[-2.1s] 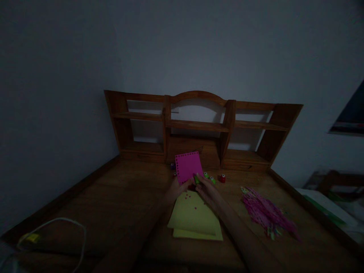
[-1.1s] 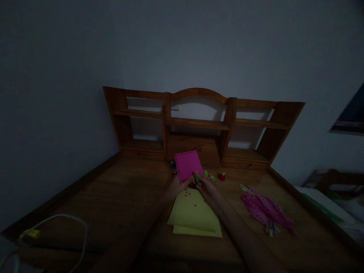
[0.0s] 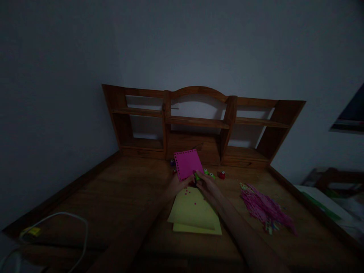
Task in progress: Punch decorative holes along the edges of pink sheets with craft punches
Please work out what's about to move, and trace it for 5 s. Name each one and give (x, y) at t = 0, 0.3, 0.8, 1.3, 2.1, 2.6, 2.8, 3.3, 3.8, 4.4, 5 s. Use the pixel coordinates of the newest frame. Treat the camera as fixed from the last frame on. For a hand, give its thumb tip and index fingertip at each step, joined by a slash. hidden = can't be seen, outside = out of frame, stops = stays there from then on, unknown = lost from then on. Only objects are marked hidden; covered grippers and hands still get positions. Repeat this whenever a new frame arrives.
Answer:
pink sheet with punched edges: (188, 164) (188, 164) (188, 165) (183, 166) (182, 168) (187, 165) (188, 164) (185, 162) (184, 159) stops
left hand: (194, 176)/(193, 175) (194, 176)/(193, 177) (197, 177)/(195, 169) (198, 178)/(197, 180) (196, 175)/(197, 177) (193, 171)/(195, 174) (192, 171)/(195, 173) (190, 168)/(192, 172) (187, 167)/(189, 170) (188, 167)/(188, 168) (189, 169)/(186, 169)

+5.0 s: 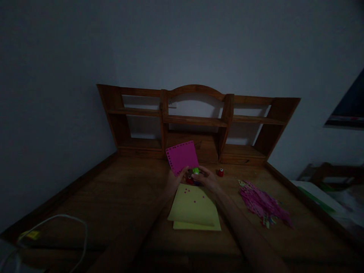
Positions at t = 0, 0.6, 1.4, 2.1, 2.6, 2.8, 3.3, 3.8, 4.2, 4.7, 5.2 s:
pink sheet with punched edges: (182, 157) (183, 158) (184, 161) (186, 164) (186, 164) (184, 164) (184, 164) (183, 165) (182, 163) (182, 160) (186, 160)
green craft punch: (196, 171) (195, 173) (196, 173) (196, 176) (197, 177) (195, 176) (193, 174) (192, 174) (194, 175) (196, 174) (210, 169)
left hand: (187, 168)/(185, 167) (189, 169)/(186, 166) (193, 172)/(190, 169) (194, 175)/(192, 174) (194, 173)/(193, 170) (191, 169)/(192, 173) (197, 173)/(196, 174) (197, 173)/(197, 173) (191, 168)/(193, 171) (187, 166)/(191, 175) (189, 168)/(189, 171)
right hand: (194, 177)/(194, 167) (192, 178)/(192, 170) (195, 172)/(194, 171) (196, 172)/(194, 172) (196, 171)/(195, 174) (195, 171)/(194, 174) (194, 175)/(194, 176) (193, 174)/(194, 176) (196, 170)/(194, 171) (198, 167)/(193, 175) (212, 162)/(207, 175)

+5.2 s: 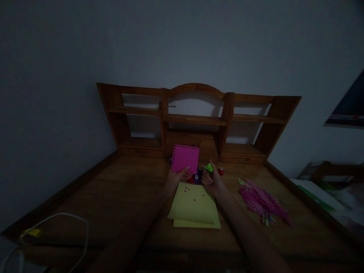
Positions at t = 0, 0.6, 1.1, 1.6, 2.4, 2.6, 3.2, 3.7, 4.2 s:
pink sheet with punched edges: (185, 159) (182, 158) (181, 157) (179, 155) (180, 155) (180, 155) (182, 156) (183, 158) (182, 160)
green craft punch: (209, 168) (205, 168) (202, 167) (195, 169) stops
right hand: (212, 161)/(207, 173) (209, 161)/(201, 170) (205, 162)/(200, 170) (193, 174)/(194, 168) (192, 175)/(192, 169) (192, 175)/(192, 170) (192, 174)/(192, 170) (194, 170)/(193, 170) (199, 167)/(196, 167)

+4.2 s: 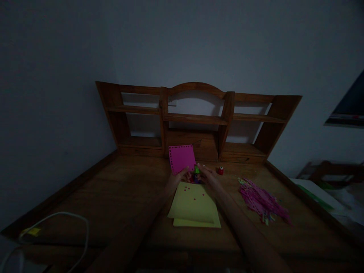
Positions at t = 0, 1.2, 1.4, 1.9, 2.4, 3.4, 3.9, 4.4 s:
left hand: (189, 168)/(189, 174) (191, 168)/(190, 176) (191, 169)/(189, 176) (190, 169)/(189, 173) (190, 169)/(189, 173) (197, 174)/(196, 173) unknown
right hand: (199, 166)/(196, 167) (196, 169)/(195, 170) (196, 169)/(194, 170) (196, 171)/(195, 170) (196, 171)/(196, 171) (193, 176)/(194, 172) (193, 176)/(194, 172) (194, 172)/(193, 170)

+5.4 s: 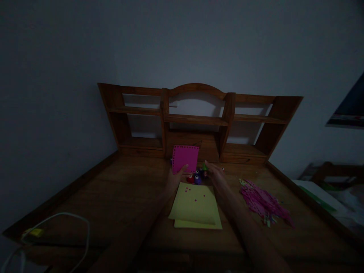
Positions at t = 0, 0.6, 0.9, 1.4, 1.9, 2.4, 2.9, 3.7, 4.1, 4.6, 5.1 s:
pink sheet with punched edges: (185, 159) (181, 154) (180, 154) (178, 154) (179, 154) (179, 154) (181, 155) (182, 156) (183, 157) (185, 156) (188, 158)
green craft punch: (205, 168) (202, 176) (204, 176) (203, 178) hidden hidden hidden hidden hidden hidden hidden
red craft punch: (190, 179) (190, 179) (190, 179) (190, 179) (190, 178) (200, 167) (200, 167) (197, 169) (196, 171) (196, 172) (194, 174)
left hand: (188, 165)/(188, 165) (182, 163)/(183, 168) (181, 162)/(183, 169) (182, 162)/(184, 168) (181, 162)/(184, 168) (182, 163)/(184, 167) (188, 166)/(188, 168) (190, 169)/(189, 171) (190, 169)/(190, 174) stops
right hand: (206, 163)/(205, 166) (202, 176)/(200, 171) (204, 179)/(200, 175) (199, 174)/(197, 170) (191, 180)/(189, 174) (201, 167)/(201, 167) (199, 169)/(200, 166) (195, 171)/(197, 168) (194, 175)/(195, 168) (195, 173)/(194, 169) (197, 174)/(195, 173)

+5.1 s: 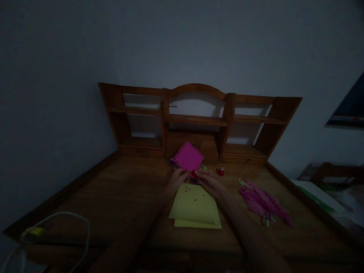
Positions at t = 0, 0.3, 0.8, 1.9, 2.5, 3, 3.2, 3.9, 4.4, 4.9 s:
left hand: (192, 172)/(191, 175) (192, 171)/(192, 175) (192, 171)/(192, 175) (193, 173)/(192, 177) (193, 173)/(192, 178) (190, 169)/(192, 176) (194, 173)/(195, 177) (197, 177)/(199, 175) (192, 170)/(198, 175) (192, 168)/(196, 172)

